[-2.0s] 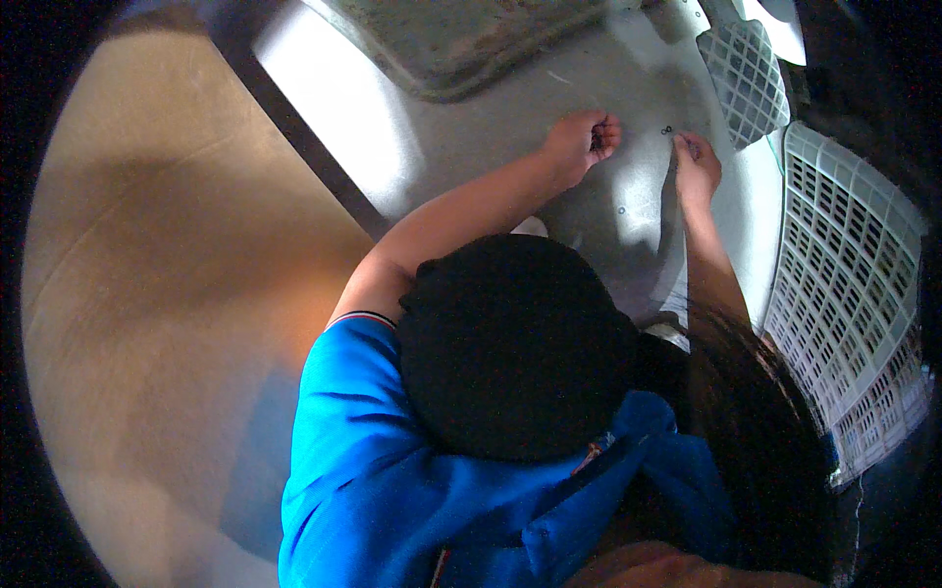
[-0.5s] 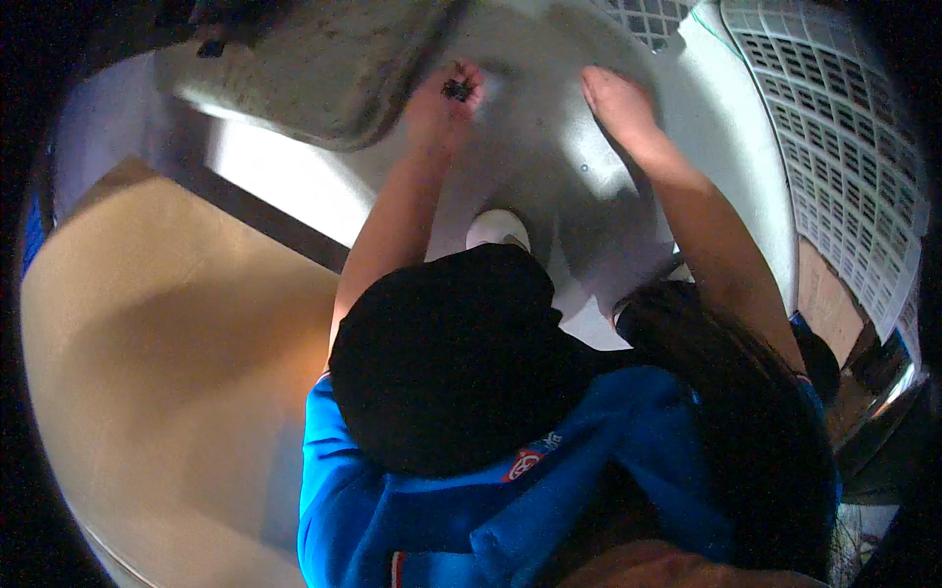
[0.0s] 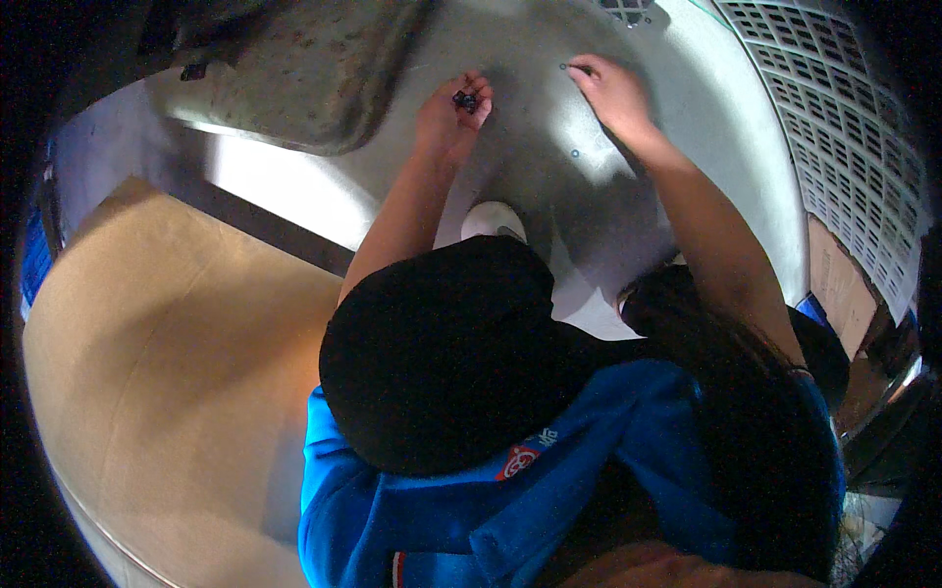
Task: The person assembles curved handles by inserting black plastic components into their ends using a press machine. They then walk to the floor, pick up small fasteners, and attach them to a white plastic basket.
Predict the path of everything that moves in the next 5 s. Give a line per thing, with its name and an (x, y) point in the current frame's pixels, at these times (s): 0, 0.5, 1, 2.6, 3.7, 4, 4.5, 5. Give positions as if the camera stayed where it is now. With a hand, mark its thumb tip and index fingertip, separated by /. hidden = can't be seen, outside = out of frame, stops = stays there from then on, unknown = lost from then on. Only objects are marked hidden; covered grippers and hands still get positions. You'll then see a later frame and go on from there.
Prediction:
handful of small black fasteners: (465, 100) (504, 118) (500, 112) (519, 99) (525, 78) (490, 79) (541, 78) (594, 82)
left hand: (459, 79)/(471, 76) (501, 92)/(516, 95) (502, 89)/(514, 91) (516, 76)/(534, 79) (510, 58)/(526, 59) (475, 54)/(485, 64) (490, 18)/(508, 26) (603, 57)/(617, 65)
right hand: (573, 71)/(573, 61) (532, 96)/(533, 89) (647, 23)/(656, 25) (654, 36)/(665, 40) (538, 60)/(532, 49) outside (732, 13)/outside (681, 4)/outside

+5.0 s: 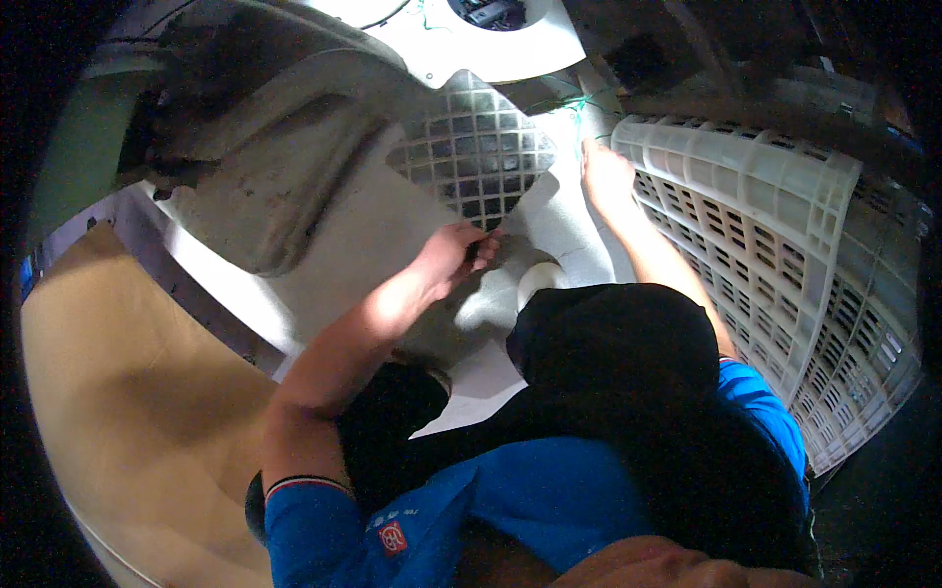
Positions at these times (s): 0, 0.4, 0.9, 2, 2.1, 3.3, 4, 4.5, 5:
handful of small black fasteners: (473, 251) (532, 212) (521, 210) (511, 219) (509, 219) (508, 210) (511, 210) (515, 210) (500, 226)
left hand: (485, 228)/(496, 235) (532, 187)/(548, 192) (519, 189)/(533, 195) (506, 196)/(521, 198) (509, 196)/(523, 198) (501, 187)/(515, 189) (505, 190)/(519, 192) (510, 191)/(525, 192) (481, 207)/(503, 203)
right hand: (589, 156)/(593, 145) (574, 159)/(578, 156) (575, 128)/(583, 121) (564, 137)/(585, 119) (557, 156)/(575, 130) (564, 158)/(570, 155) (564, 159)/(568, 155) (567, 123)/(570, 120) (571, 88)/(572, 83)

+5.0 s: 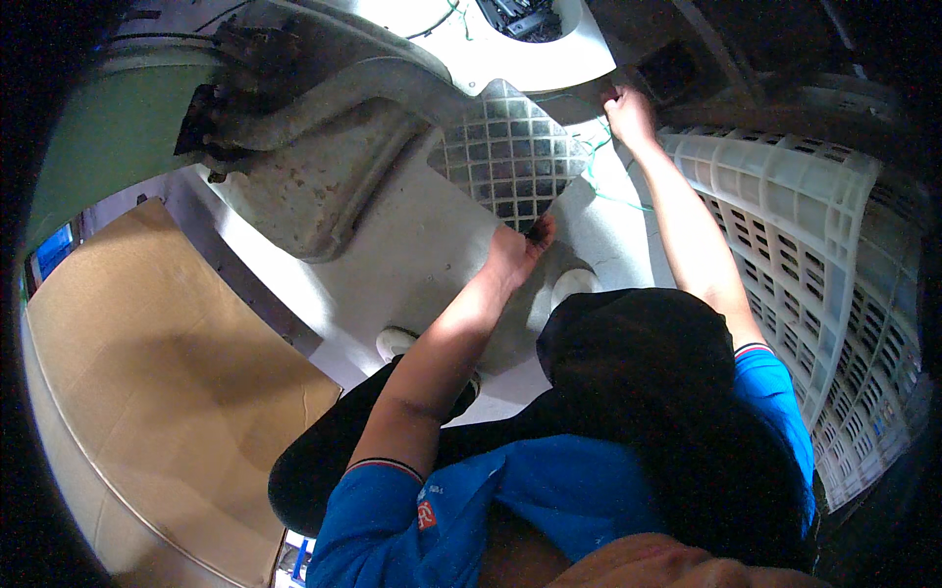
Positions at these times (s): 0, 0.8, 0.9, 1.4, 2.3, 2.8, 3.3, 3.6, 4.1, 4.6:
handful of small black fasteners: (536, 232) (536, 241) (520, 244) (492, 228) (429, 181) (415, 186) (403, 190) (427, 149) hidden hidden
left hand: (519, 212)/(539, 210) (525, 220)/(541, 224) (511, 228)/(527, 231) (482, 210)/(493, 212) (408, 165)/(423, 152) (388, 166)/(404, 153) (377, 174)/(393, 166) (393, 132)/(419, 124) (290, 44)/(292, 57) (199, 129)/(204, 137)
right hand: (606, 99)/(607, 94) (638, 27)/(646, 27) (632, 25)/(639, 22) (613, 38)/(623, 39) (578, 90)/(577, 51) (505, 36)/(501, 20) (477, 80)/(482, 72) (448, 94)/(446, 90) outside (457, 18)/(454, 6)

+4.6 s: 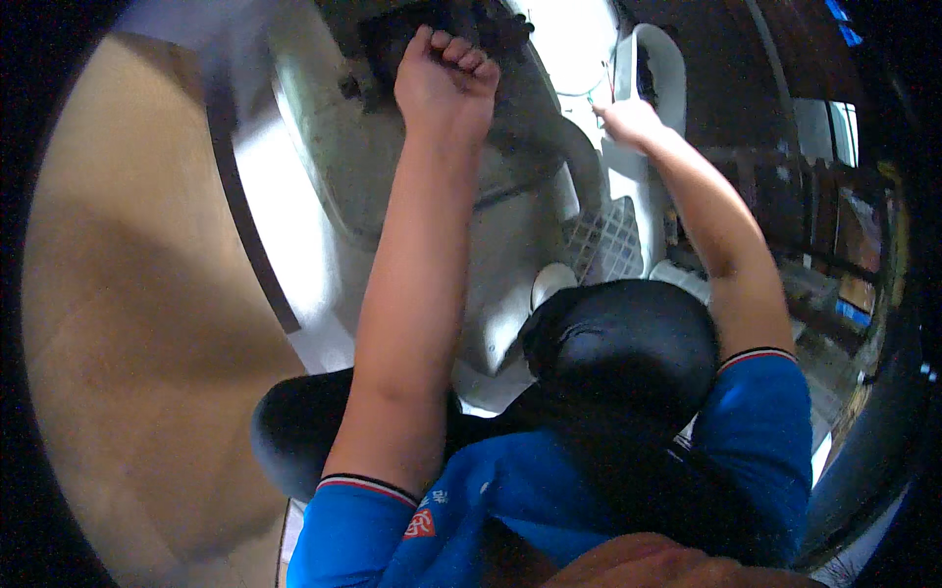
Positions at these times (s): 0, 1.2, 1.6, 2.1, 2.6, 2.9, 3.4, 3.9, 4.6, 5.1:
handful of small black fasteners: hidden hidden hidden hidden hidden (530, 168) hidden hidden hidden (558, 148)
left hand: (424, 33)/(432, 48) (447, 124)/(453, 145) (444, 153)/(451, 172) (473, 140)/(479, 159) (476, 144)/(484, 162) (513, 141)/(531, 144) (490, 140)/(497, 155) (516, 118)/(507, 106) (544, 129)/(553, 132) (552, 124)/(564, 131)
right hand: (599, 115)/(597, 102) (560, 39)/(571, 46) (582, 49)/(589, 59) (555, 103)/(554, 100) (553, 106)/(558, 102) (568, 127)/(564, 119) (578, 183)/(580, 174) (579, 180)/(581, 175) (584, 164)/(587, 164) (615, 71)/(606, 66)

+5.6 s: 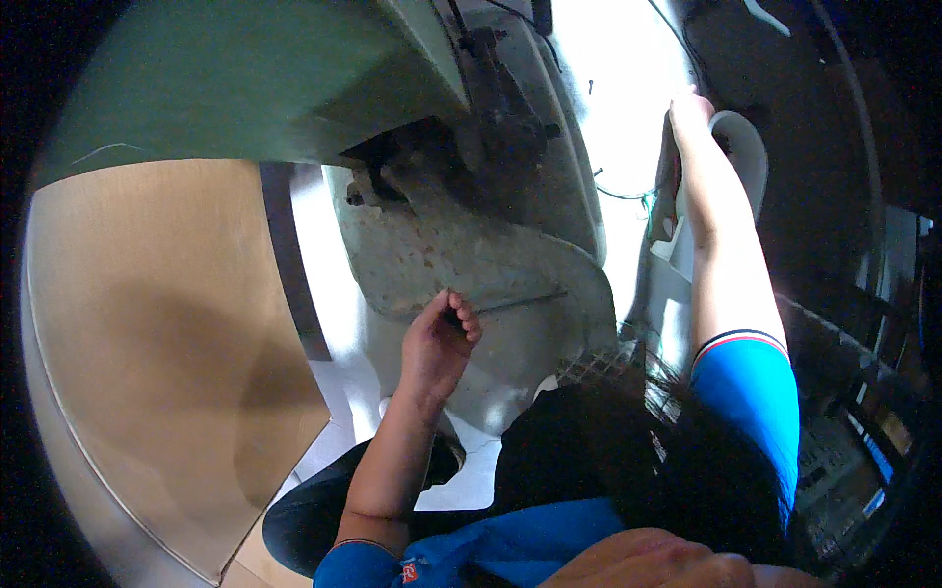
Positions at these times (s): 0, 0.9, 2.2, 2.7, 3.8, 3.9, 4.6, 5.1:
handful of small black fasteners: (453, 318) (472, 302) (466, 304) (462, 307) (439, 318) (438, 318) (441, 331) (506, 317)
left hand: (446, 291)/(456, 303) (462, 278)/(472, 289) (458, 281)/(468, 293) (454, 284)/(463, 294) (431, 295)/(439, 306) (433, 295)/(441, 306) (433, 307)/(441, 320) (504, 287)/(514, 302)
right hand: (671, 103)/(683, 102) (672, 100)/(686, 100) (685, 87)/(688, 88) (675, 90)/(683, 96) (630, 107)/(628, 108) (656, 114)/(656, 114) (606, 159)/(613, 162) (602, 265)/(606, 261)

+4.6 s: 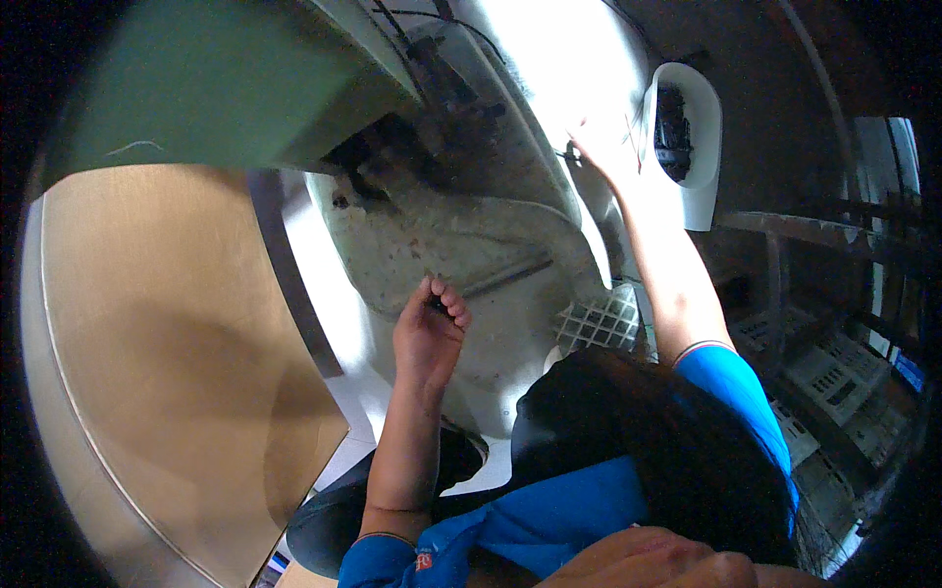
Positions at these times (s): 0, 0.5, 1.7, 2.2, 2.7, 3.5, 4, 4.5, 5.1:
handful of small black fasteners: (437, 304) (499, 278) hidden hidden hidden hidden hidden hidden hidden
left hand: (426, 282)/(436, 293) (492, 248)/(504, 261) (243, 307)/(263, 366) (234, 319)/(256, 373) (236, 326)/(255, 380) outside (571, 492)/(589, 504) outside outside
right hand: (573, 128)/(581, 131) (582, 209)/(586, 208) (508, 417)/(520, 392) (544, 297)/(560, 277) (514, 305)/(531, 284) (553, 439)/(582, 436) (546, 512)/(561, 507) (583, 524)/(597, 522) outside/(527, 585)

